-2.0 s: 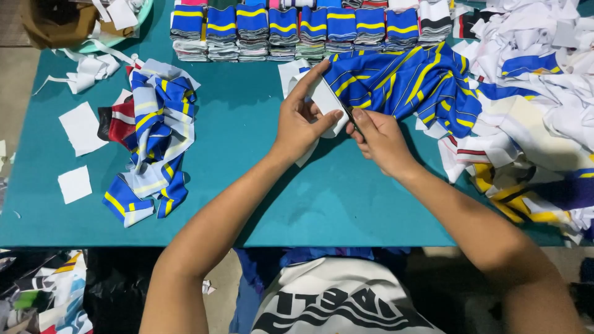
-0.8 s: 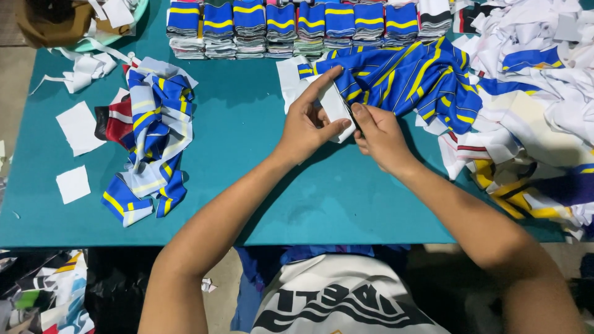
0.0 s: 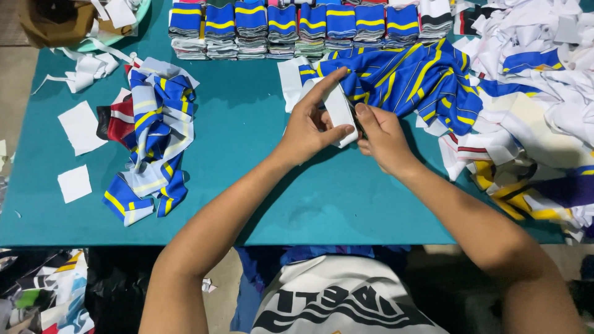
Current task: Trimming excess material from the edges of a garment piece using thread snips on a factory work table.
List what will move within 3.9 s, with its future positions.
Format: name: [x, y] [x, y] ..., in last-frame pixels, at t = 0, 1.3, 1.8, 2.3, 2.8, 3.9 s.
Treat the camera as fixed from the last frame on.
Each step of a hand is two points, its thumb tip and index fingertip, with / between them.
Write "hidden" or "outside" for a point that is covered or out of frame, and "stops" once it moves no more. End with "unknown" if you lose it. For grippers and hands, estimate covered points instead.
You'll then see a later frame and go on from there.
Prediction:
blue and yellow striped garment piece: [399, 81] [401, 80] [400, 81] [372, 84] [402, 81] [387, 92]
red-handled thread snips: [356, 119] [360, 121] [359, 118] [429, 72] [547, 54] [496, 76]
left hand: [352, 128]/[341, 67] [356, 136]/[346, 71] [352, 131]/[341, 67] [286, 66]/[294, 48] [317, 89]/[316, 50] [319, 93]/[332, 77]
right hand: [358, 105]/[354, 130] [362, 102]/[355, 126] [361, 101]/[355, 130] [400, 87]/[432, 55] [520, 47]/[580, 28] [492, 61]/[502, 51]

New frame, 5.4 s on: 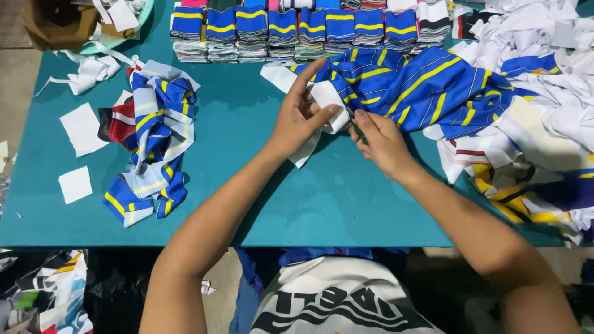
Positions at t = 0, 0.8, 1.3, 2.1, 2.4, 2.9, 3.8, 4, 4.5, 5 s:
red-handled thread snips: [356, 126] [358, 123] [358, 122] [359, 121] [358, 121] [359, 120] [364, 121] [364, 120] [364, 119] [370, 120]
left hand: [338, 107]/[323, 60] [340, 112]/[324, 66] [344, 114]/[331, 68] [347, 119]/[334, 69] [349, 121]/[336, 71] [350, 123]/[337, 71] [355, 132]/[343, 70] [357, 136]/[345, 71] [357, 136]/[344, 70] [359, 145]/[353, 76]
right hand: [356, 113]/[353, 132] [359, 106]/[347, 126] [358, 108]/[347, 126] [358, 105]/[348, 126] [358, 107]/[349, 127] [359, 104]/[353, 128] [363, 103]/[356, 125] [362, 100]/[354, 123] [365, 99]/[359, 122] [370, 98]/[361, 119]

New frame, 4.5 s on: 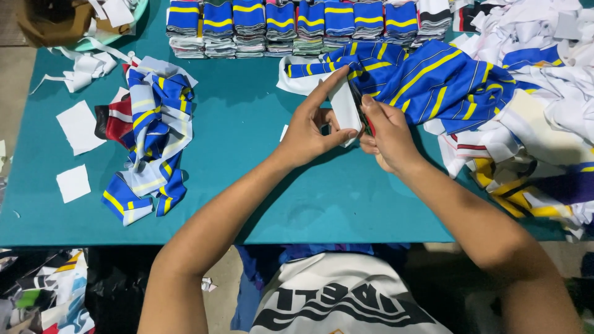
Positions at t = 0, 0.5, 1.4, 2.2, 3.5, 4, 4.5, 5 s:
blue and yellow striped garment piece: [414, 83] [415, 83] [414, 83] [391, 85] [397, 97] [398, 97] [390, 95] [412, 92]
red-handled thread snips: [364, 114] [370, 116] [368, 117] [389, 86] [437, 67] [424, 71] [437, 67] [367, 118]
left hand: [357, 132]/[343, 64] [359, 141]/[352, 71] [358, 141]/[351, 72] [310, 79]/[314, 69] [320, 101]/[334, 83] [323, 99]/[334, 92] [307, 78]/[311, 58] [325, 100]/[333, 68]
right hand: [364, 94]/[359, 117] [369, 93]/[361, 115] [366, 95]/[358, 117] [363, 105]/[384, 70] [423, 66]/[444, 45] [424, 69]/[423, 50] [433, 63]/[436, 49] [351, 115]/[348, 117]

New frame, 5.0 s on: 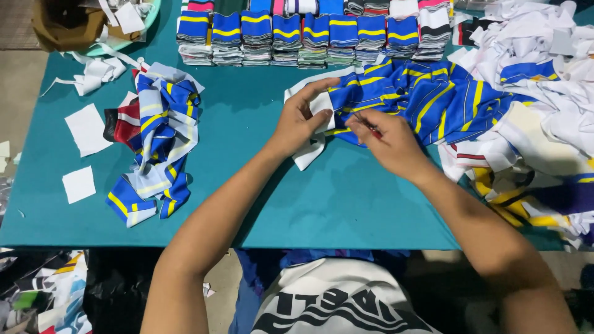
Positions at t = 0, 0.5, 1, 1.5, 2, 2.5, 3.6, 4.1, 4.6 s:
blue and yellow striped garment piece: [413, 102] [410, 100] [412, 101] [411, 101] [410, 100] [412, 100] [416, 100] [415, 101] [389, 106]
red-handled thread snips: [369, 127] [348, 124] [352, 129] [349, 124] [351, 126] [351, 126] [352, 124] [358, 123] [409, 99]
left hand: [328, 109]/[337, 78] [331, 108]/[319, 64] [344, 122]/[333, 71] [344, 122]/[332, 70] [350, 127]/[337, 72] [351, 130]/[340, 73] [352, 141]/[350, 77] [348, 131]/[339, 71] [296, 88]/[297, 60]
right hand: [354, 124]/[350, 125] [351, 109]/[349, 146] [353, 114]/[346, 142] [351, 114]/[352, 142] [352, 117]/[356, 135] [352, 116]/[356, 138] [355, 112]/[349, 136] [362, 110]/[352, 132] [405, 107]/[407, 84]

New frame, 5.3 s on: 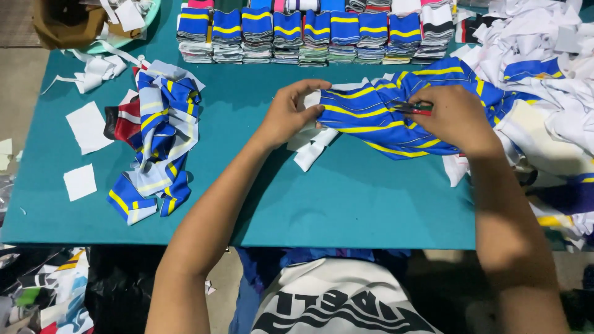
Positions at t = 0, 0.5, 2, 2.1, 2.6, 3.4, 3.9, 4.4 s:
blue and yellow striped garment piece: [401, 111] [403, 104] [411, 100] [411, 100] [414, 101] [415, 100] stops
red-handled thread snips: [413, 109] [424, 87] [346, 124] [345, 124] [346, 125] [352, 122] [354, 120] [358, 122]
left hand: [324, 105]/[331, 87] [324, 104]/[336, 79] [326, 95]/[314, 57] [336, 113]/[326, 69] [331, 108]/[327, 63] [346, 122]/[338, 71] [347, 121]/[337, 70] [353, 132]/[344, 70]
right hand: [407, 115]/[410, 104] [415, 76]/[415, 68] [357, 119]/[350, 150] [355, 117]/[360, 157] [356, 118]/[343, 144] [356, 115]/[353, 139] [359, 112]/[354, 138] [363, 108]/[354, 138]

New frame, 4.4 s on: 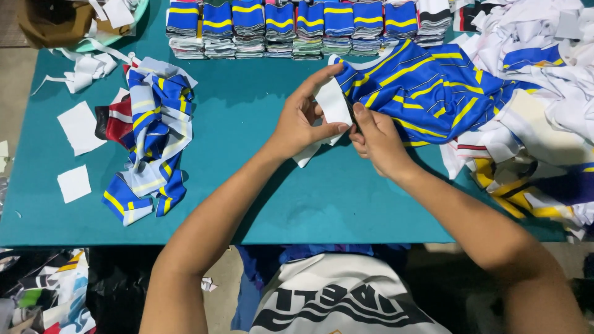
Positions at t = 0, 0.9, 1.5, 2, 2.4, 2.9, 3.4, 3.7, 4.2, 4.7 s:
blue and yellow striped garment piece: [415, 92] [418, 92] [418, 92] [399, 96] [400, 94] [410, 92] stops
red-handled thread snips: [354, 117] [357, 120] [357, 121] [406, 102] [416, 77] [353, 120] stops
left hand: [348, 127]/[338, 64] [354, 137]/[346, 65] [350, 126]/[345, 69] [299, 84]/[308, 64] [310, 85]/[321, 75] [326, 97]/[328, 64] [336, 109]/[335, 68] [340, 113]/[338, 68] stops
right hand: [358, 102]/[351, 133] [363, 100]/[354, 130] [361, 102]/[353, 132] [396, 108]/[399, 95] [393, 84]/[406, 66] [359, 105]/[340, 126] [357, 105]/[338, 120] [358, 102]/[351, 126] [353, 103]/[353, 129] [355, 105]/[345, 125]

